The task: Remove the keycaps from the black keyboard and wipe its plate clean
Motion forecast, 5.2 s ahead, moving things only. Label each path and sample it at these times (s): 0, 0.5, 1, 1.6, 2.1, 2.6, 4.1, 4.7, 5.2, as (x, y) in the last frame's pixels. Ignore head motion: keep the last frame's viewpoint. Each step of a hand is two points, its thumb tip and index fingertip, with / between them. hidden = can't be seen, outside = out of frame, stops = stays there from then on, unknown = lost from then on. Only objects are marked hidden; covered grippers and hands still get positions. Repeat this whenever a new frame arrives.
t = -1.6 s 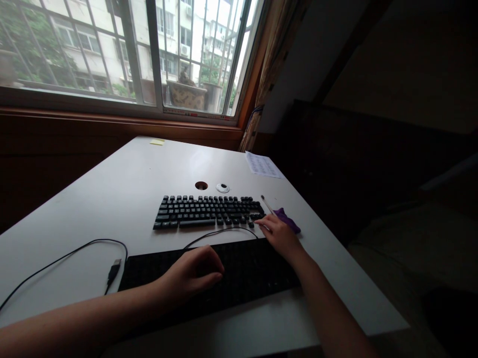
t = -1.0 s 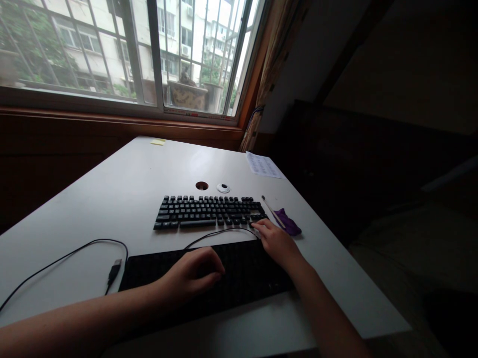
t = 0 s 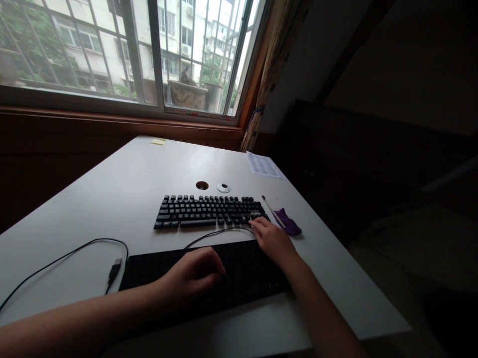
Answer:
wire keycap puller with black handle: hidden hidden hidden hidden hidden hidden (232, 270) (252, 290) (260, 291)
left hand: (217, 277)/(222, 275) (217, 277)/(222, 276) (217, 277)/(222, 276) (218, 278)/(223, 276) (218, 278)/(223, 277) (217, 278)/(222, 277) (218, 276)/(227, 268) (216, 276)/(218, 281) (222, 288)/(225, 298)
right hand: (256, 229)/(248, 223) (255, 230)/(247, 222) (254, 229)/(248, 222) (253, 230)/(246, 222) (252, 230)/(245, 222) (254, 229)/(246, 220) (237, 273)/(244, 281) (256, 299)/(254, 293) (263, 291)/(259, 289)

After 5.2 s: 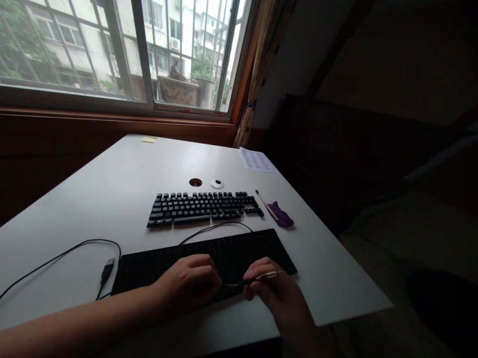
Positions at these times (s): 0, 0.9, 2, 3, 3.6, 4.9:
wire keycap puller with black handle: (252, 279) (277, 266) (277, 265) (268, 252) (245, 259) (260, 251)
small black keycap: hidden hidden hidden (245, 263) (217, 263) (219, 269)
left hand: (216, 280)/(219, 289) (217, 304)/(232, 299) (216, 302)/(231, 298) (217, 286)/(228, 276) (216, 271)/(218, 262) (216, 271)/(217, 252)
right hand: (255, 279)/(251, 278) (270, 272)/(267, 274) (263, 272)/(262, 273) (252, 256)/(252, 260) (229, 257)/(229, 258) (250, 247)/(250, 255)

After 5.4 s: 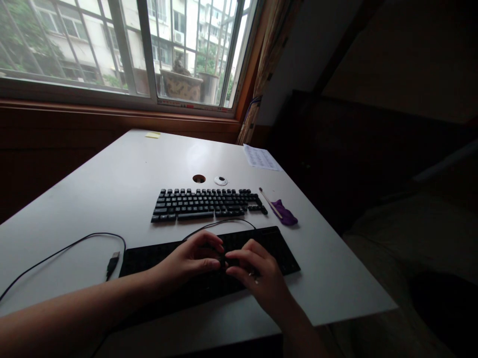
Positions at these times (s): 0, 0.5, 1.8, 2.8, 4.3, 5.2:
wire keycap puller with black handle: (252, 274) (256, 228) (260, 225) (256, 222) hidden (302, 263)
small black keycap: (223, 262) (248, 227) (249, 215) stops
left hand: (220, 265)/(221, 246) (221, 265)/(223, 252) (221, 270)/(224, 264) (220, 271)/(224, 266) (219, 273)/(224, 268) (219, 281)/(226, 286)
right hand: (230, 267)/(227, 257) (250, 231)/(246, 226) (256, 221)/(248, 216) (254, 219)/(245, 214) (257, 215)/(250, 212) (282, 263)/(282, 266)

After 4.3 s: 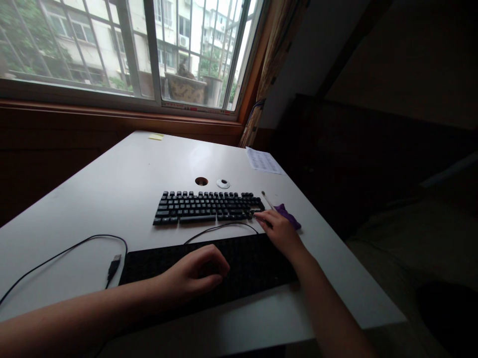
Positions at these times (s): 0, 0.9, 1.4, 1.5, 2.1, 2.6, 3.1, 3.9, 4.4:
wire keycap puller with black handle: hidden (306, 271) (295, 273) (294, 271) (292, 268) (302, 265) (286, 265) (256, 267) (273, 255)
small black keycap: hidden hidden hidden hidden hidden (283, 275) (257, 269) (227, 273) (225, 270)
left hand: (221, 280)/(227, 275) (221, 288)/(229, 293) (223, 290)/(228, 294) (222, 290)/(228, 295) (223, 292)/(228, 299) (222, 294)/(229, 300) (225, 278)/(229, 273) (223, 276)/(225, 256) (223, 277)/(224, 256)
right hand: (260, 220)/(253, 216) (286, 271)/(285, 274) (281, 277)/(279, 279) (279, 277)/(279, 279) (277, 274)/(277, 278) (287, 268)/(288, 273) (266, 267)/(265, 267) (232, 274)/(233, 273) (256, 259)/(255, 261)

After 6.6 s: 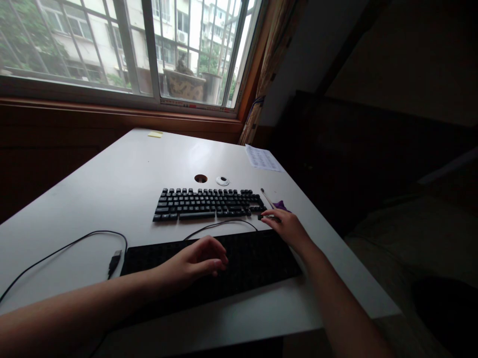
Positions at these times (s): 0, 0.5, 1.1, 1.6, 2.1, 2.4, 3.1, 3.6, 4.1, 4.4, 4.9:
wire keycap puller with black handle: (274, 219) (275, 217) (277, 216) (269, 231) (267, 228) stops
left hand: (225, 263)/(224, 256) (225, 266)/(224, 259) (226, 267)/(225, 261) (225, 268)/(225, 267) stops
right hand: (263, 219)/(261, 216) (259, 218)/(255, 217) (272, 215)/(265, 212) (263, 225)/(256, 218) (261, 223)/(255, 216) (260, 221)/(254, 215) (259, 221)/(251, 214) stops

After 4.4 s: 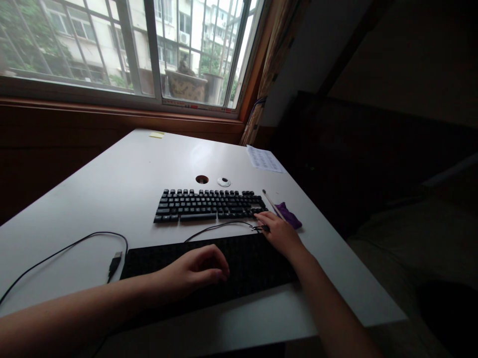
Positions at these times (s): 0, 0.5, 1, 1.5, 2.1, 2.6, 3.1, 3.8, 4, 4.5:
wire keycap puller with black handle: (265, 228) (266, 228) (296, 227) (325, 274) (324, 277) (313, 273) (302, 274) (323, 279) (318, 275) (307, 271)
left hand: (225, 275)/(226, 272) (225, 275)/(226, 272) (223, 281)/(227, 277) (222, 303)/(235, 307) (219, 313)/(240, 311) stops
right hand: (262, 224)/(253, 215) (261, 223)/(253, 214) (293, 226)/(289, 229) (311, 266)/(308, 272) (311, 266)/(307, 269) (298, 261)/(296, 267) (291, 263)/(289, 274) (318, 263)/(322, 271) (310, 263)/(318, 272) (301, 258)/(307, 268)

